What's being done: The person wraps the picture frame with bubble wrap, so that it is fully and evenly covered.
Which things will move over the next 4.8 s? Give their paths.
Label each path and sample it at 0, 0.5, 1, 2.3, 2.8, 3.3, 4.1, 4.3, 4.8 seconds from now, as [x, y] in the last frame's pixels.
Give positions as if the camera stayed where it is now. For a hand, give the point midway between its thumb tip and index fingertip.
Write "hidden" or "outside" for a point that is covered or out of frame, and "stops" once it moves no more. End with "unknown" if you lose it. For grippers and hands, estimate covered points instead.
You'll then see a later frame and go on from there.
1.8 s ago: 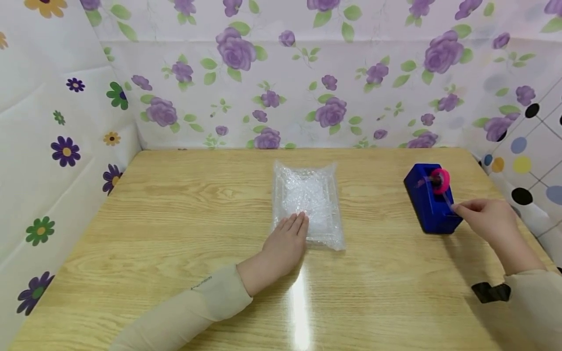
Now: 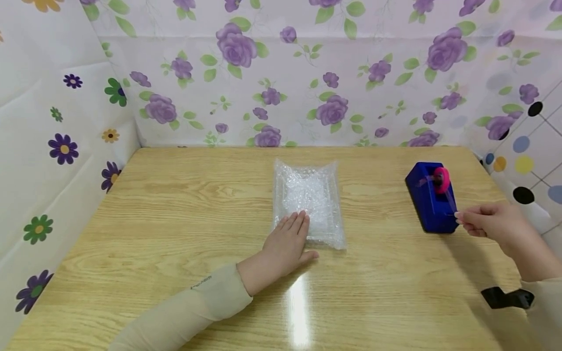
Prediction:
strip of clear tape: [452, 207] [459, 223] hidden [454, 213] [454, 216] [454, 219] [436, 231] [429, 230] [415, 222]
right hand: [446, 214] [453, 232] unknown

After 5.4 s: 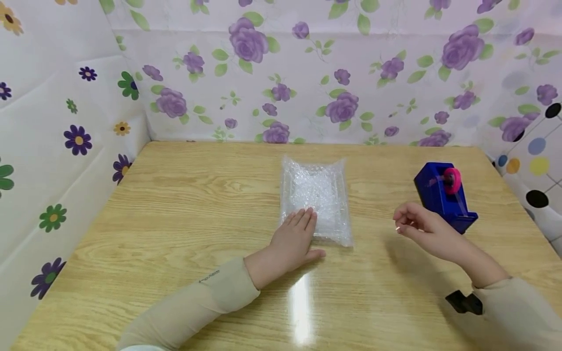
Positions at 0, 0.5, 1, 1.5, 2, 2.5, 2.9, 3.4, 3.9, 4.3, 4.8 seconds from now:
strip of clear tape: [397, 224] [381, 221] [395, 231] [396, 232] [391, 221] [352, 205] [318, 201] [299, 200] [295, 201] stops
right hand: [390, 222] [373, 214] [387, 227] [391, 231] [384, 217] [347, 203] [316, 198] [297, 197] [293, 197] [290, 197] [286, 201]

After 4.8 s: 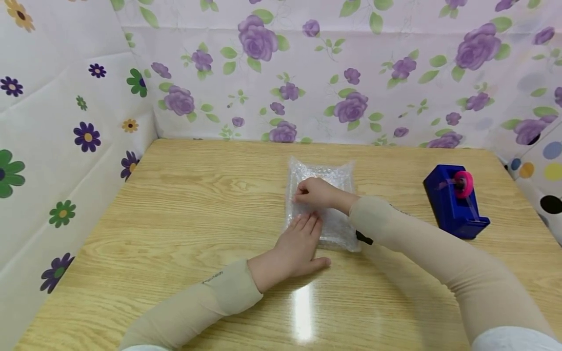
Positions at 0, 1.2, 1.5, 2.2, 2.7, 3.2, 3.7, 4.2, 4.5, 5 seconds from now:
right hand: [293, 201] [306, 201] [312, 202] [302, 204] [291, 204] [285, 203] [291, 201] [312, 200] [318, 200] [331, 202]

